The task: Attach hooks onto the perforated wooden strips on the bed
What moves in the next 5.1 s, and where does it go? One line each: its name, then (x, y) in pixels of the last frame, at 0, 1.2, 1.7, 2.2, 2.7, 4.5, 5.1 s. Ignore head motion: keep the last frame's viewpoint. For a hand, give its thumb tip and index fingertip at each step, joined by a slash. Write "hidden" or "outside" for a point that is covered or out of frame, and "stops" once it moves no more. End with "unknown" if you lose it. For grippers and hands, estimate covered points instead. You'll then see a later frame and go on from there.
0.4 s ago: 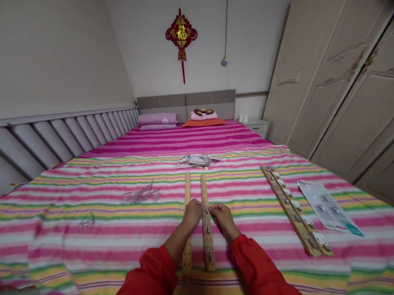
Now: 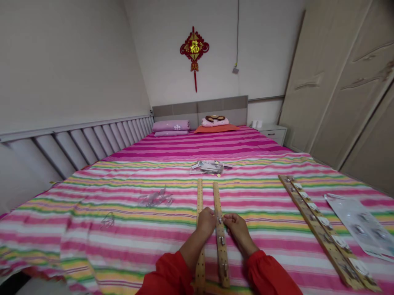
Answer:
clear adhesive hook: hidden (173, 205) (201, 225) (215, 233) (222, 237) (218, 205) (218, 207)
left hand: (215, 219)/(215, 216) (178, 206)/(179, 205) (190, 229)/(196, 226) (204, 242)/(212, 240) (212, 244)/(215, 238) (216, 205)/(214, 204) (212, 202)/(211, 201)
right hand: (223, 217)/(225, 218) (227, 216)/(227, 219) (230, 219)/(232, 226) (220, 236)/(217, 244) (227, 233)/(228, 243) (221, 202)/(222, 204) (223, 202)/(224, 206)

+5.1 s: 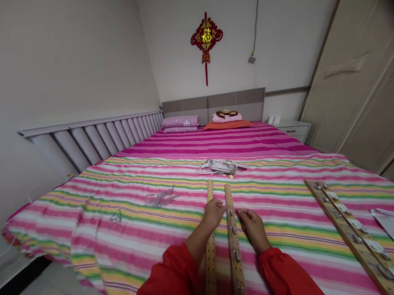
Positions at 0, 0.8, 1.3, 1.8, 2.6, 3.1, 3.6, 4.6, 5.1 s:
clear adhesive hook: hidden hidden (171, 220) (185, 230) (189, 243) (197, 244) (208, 242) (223, 245) (231, 236)
clear adhesive hook: hidden hidden (172, 211) (186, 219) (190, 228) (184, 221) (184, 223) (186, 226) (186, 226)
left hand: (224, 207)/(223, 205) (170, 203)/(171, 204) (170, 209)/(168, 208) (183, 219)/(182, 212) (190, 225)/(187, 222) (184, 219)/(181, 217) unknown

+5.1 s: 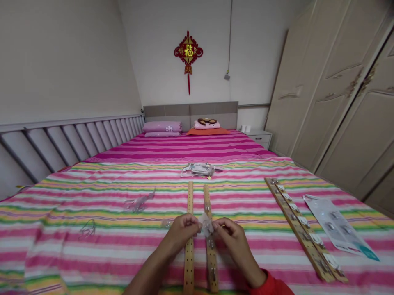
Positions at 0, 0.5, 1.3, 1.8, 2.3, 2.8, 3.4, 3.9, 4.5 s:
clear adhesive hook: (206, 225) (209, 198) stops
clear adhesive hook: (167, 225) (167, 225) (167, 225) (167, 225) (167, 225) (167, 225) (163, 223) (185, 240) (204, 263)
left hand: (203, 224)/(198, 227) (209, 195)/(204, 199) (204, 194)/(204, 195) (203, 195)/(204, 195) (199, 186)/(197, 188) (158, 223)/(158, 219) (163, 224)/(162, 227) (180, 241)/(178, 243) (196, 256)/(201, 258)
right hand: (214, 222)/(213, 228) (213, 198)/(215, 204) (211, 195)/(213, 200) (211, 196)/(214, 201) (213, 194)/(215, 201) (221, 206)/(221, 213) (213, 232)/(215, 245) (203, 246)/(203, 251) (209, 259)/(206, 261)

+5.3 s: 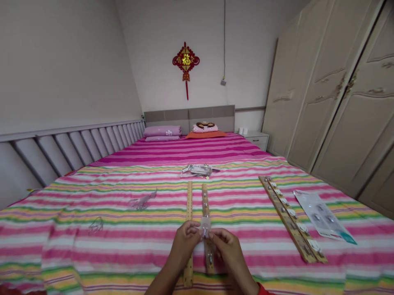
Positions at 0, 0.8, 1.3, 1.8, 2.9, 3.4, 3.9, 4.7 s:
perforated wooden strip: (206, 215) (206, 215) (206, 215) (206, 215) (206, 215) (206, 215) (207, 225) (247, 218)
clear adhesive hook: (207, 217) (207, 217) (207, 217) (207, 217) (207, 217) (207, 217) (207, 217) (246, 213)
clear adhesive hook: (205, 205) (205, 205) (205, 205) (205, 205) (205, 205) (205, 205) (206, 205) (240, 198)
clear adhesive hook: (204, 195) (204, 195) (204, 195) (204, 195) (204, 195) (204, 195) (205, 195) (235, 186)
clear adhesive hook: (205, 229) (206, 189) (205, 185) (205, 186) (204, 186) (204, 186) (204, 186) (232, 176)
left hand: (206, 230)/(201, 227) (204, 189)/(203, 190) (202, 185)/(203, 187) (201, 187)/(203, 188) (193, 188)/(194, 187) (174, 218)/(175, 217) stops
right hand: (208, 232)/(209, 233) (208, 189)/(210, 191) (208, 185)/(208, 186) (208, 186)/(209, 188) (212, 189)/(214, 194) (223, 245)/(222, 254) (209, 271)/(208, 264) (269, 267)/(267, 263)

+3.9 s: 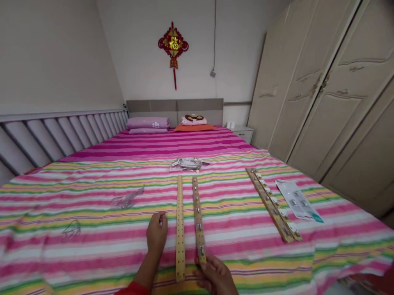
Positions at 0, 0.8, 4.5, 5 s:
perforated wooden strip: (198, 218) (235, 208) (259, 199) (259, 199)
clear adhesive hook: (198, 211) (236, 203) (267, 214) (267, 214)
clear adhesive hook: (196, 198) (230, 190) (260, 201) (260, 201)
clear adhesive hook: (195, 188) (224, 178) (251, 182) (251, 182)
clear adhesive hook: (195, 180) (221, 169) hidden (246, 175)
left hand: (164, 215)/(166, 213) (165, 215)/(165, 213) (139, 194)/(139, 195) (148, 212)/(147, 214)
right hand: (202, 263)/(200, 255) (257, 252)/(254, 248) unknown

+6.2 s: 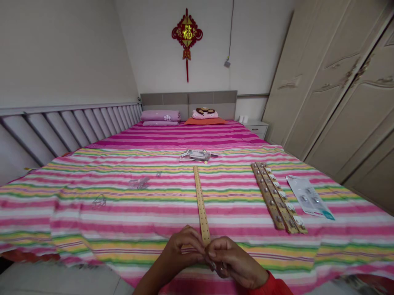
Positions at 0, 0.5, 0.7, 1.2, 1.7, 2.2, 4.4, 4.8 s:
clear adhesive hook: (209, 258) (210, 259) (209, 240) (207, 237) (205, 239) (206, 240) (197, 225) hidden
clear adhesive hook: (159, 175) (159, 175) (159, 175) (159, 175) (159, 175) (159, 175) (179, 187) (198, 217)
left hand: (205, 258)/(205, 254) (206, 246)/(206, 236) (202, 231)/(201, 231) (205, 234)/(201, 238) (203, 233)/(202, 238) (207, 228)/(204, 239) (172, 180)/(175, 188) (194, 209)/(195, 216)
right hand: (209, 252)/(212, 260) (212, 249)/(214, 254) (213, 235)/(215, 239) (209, 233)/(210, 238) (208, 232)/(211, 238) (209, 232)/(212, 237) (213, 209)/(212, 216) (206, 208)/(205, 219)

